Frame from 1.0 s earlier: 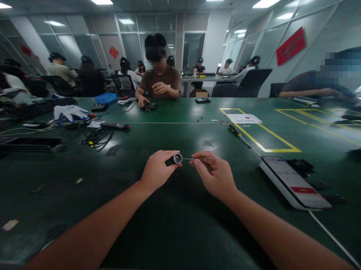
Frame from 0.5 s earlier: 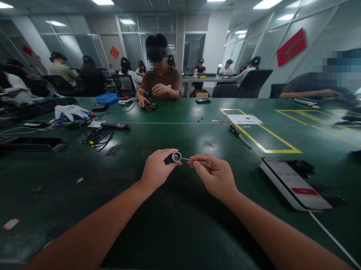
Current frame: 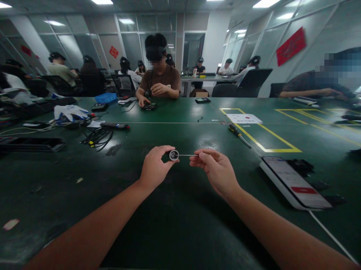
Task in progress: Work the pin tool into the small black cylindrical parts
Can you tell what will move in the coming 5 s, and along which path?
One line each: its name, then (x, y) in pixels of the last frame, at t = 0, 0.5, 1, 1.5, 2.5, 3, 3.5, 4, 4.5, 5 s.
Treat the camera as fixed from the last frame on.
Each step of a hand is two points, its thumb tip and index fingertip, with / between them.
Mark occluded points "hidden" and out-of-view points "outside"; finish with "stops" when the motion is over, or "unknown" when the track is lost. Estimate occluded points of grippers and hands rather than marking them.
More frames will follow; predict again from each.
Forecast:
thin metal pin tool with amber handle: (196, 155) (197, 159) (197, 157) (197, 158) (198, 158) (199, 158) (199, 159) (197, 160) (194, 165) (195, 163)
left hand: (176, 159)/(174, 149) (177, 159)/(175, 151) (177, 159)/(176, 149) (177, 160)/(179, 150) (178, 162)/(183, 153) (177, 162)/(182, 151) stops
right hand: (198, 152)/(195, 153) (193, 159)/(189, 158) (197, 153)/(194, 154) (195, 156)/(192, 155) (195, 155)/(192, 156) (196, 155)/(193, 157) (195, 158)/(192, 159) (193, 158)/(191, 160) (188, 167)/(184, 166) (191, 163)/(187, 164)

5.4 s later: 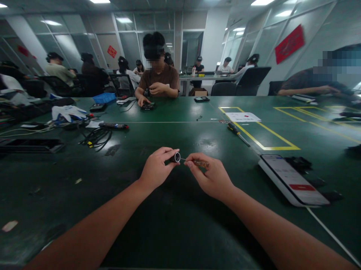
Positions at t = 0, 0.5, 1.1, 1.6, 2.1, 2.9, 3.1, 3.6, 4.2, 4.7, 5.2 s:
thin metal pin tool with amber handle: (194, 163) (194, 160) (196, 158) (196, 158) (195, 157) (195, 162) (194, 162) (193, 164) (197, 155) (200, 155) (195, 163)
right hand: (188, 163)/(185, 163) (192, 160)/(189, 162) (191, 155)/(189, 157) (192, 156)/(190, 159) (191, 154)/(190, 156) (190, 161)/(186, 163) (188, 162)/(185, 163) (186, 164)/(182, 164) (197, 150)/(196, 153) (203, 149)/(197, 152) (189, 164)/(184, 164)

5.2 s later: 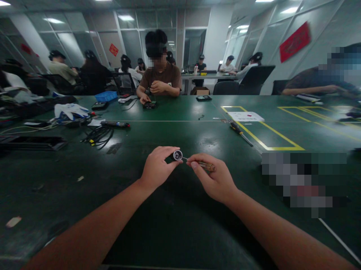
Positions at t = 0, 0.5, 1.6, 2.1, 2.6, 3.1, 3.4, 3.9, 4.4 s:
thin metal pin tool with amber handle: (197, 163) (198, 155) (197, 160) (197, 159) (197, 159) (198, 155) (197, 160) (196, 164) (196, 162)
right hand: (191, 163)/(186, 163) (198, 153)/(194, 154) (192, 160)/(188, 162) (192, 157)/(189, 158) (193, 157)/(189, 160) (197, 151)/(195, 154) (193, 158)/(190, 160) (190, 165)/(187, 165) (191, 162)/(187, 163)

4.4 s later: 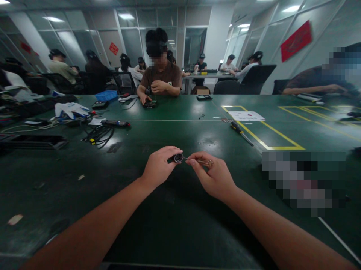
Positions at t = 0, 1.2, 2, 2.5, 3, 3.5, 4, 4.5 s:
thin metal pin tool with amber handle: (197, 161) (195, 163) (199, 160) (199, 157) (202, 154) (197, 162) (200, 154) (198, 160)
right hand: (192, 161)/(187, 162) (190, 164)/(184, 163) (194, 158)/(190, 162) (194, 155)/(190, 157) (201, 147)/(199, 152) (191, 161)/(186, 164) (199, 150)/(196, 153) (191, 159)/(188, 162)

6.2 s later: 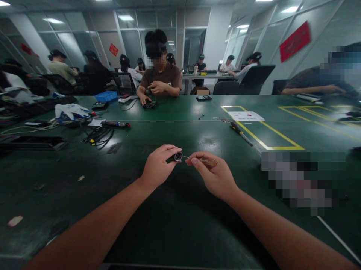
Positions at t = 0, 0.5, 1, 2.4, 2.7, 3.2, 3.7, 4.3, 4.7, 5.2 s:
right hand: (191, 159)/(187, 161) (189, 164)/(183, 165) (191, 163)/(185, 165) (196, 155)/(196, 154) (195, 154)/(194, 152) (192, 160)/(190, 159) (192, 158)/(189, 157) (191, 160)/(188, 160) (195, 153)/(192, 154) (193, 158)/(189, 158)

